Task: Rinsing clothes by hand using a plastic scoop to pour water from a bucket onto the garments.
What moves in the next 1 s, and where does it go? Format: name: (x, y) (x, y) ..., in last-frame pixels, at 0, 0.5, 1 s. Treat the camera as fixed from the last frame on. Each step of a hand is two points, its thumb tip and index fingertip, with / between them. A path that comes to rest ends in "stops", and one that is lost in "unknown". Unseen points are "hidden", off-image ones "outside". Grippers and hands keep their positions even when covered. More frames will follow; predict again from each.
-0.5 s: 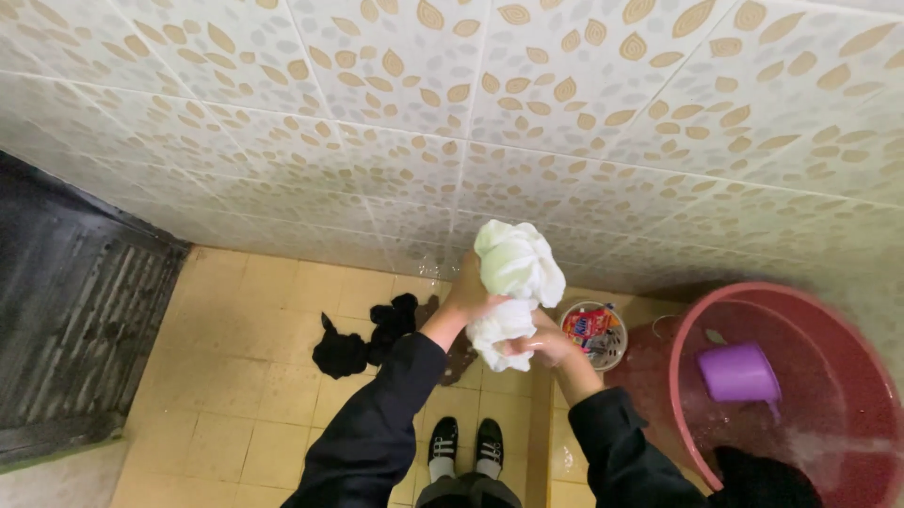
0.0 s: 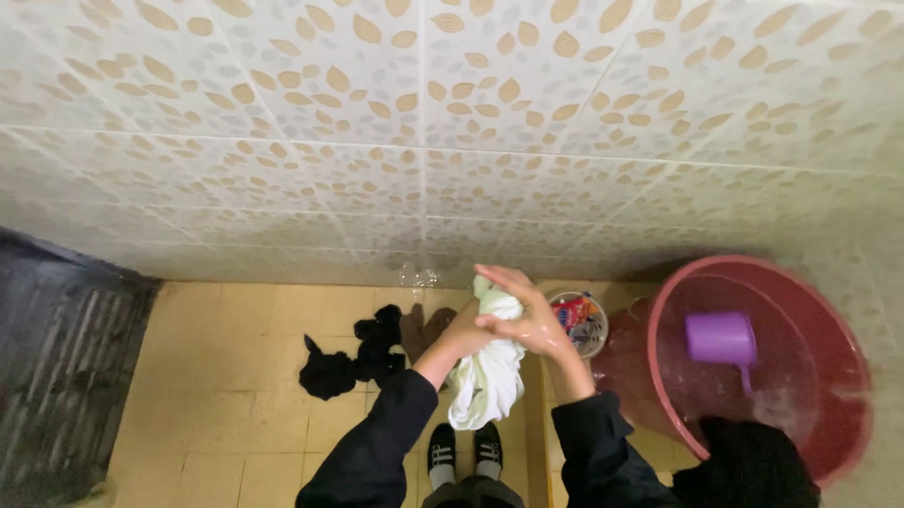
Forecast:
white wet garment: (489, 361) (494, 394) (562, 330)
left hand: (525, 332)/(518, 289) (525, 356)/(517, 343) (578, 333)/(559, 308)
right hand: (477, 325)/(479, 274) (515, 302)/(508, 312) (533, 410)/(597, 346)

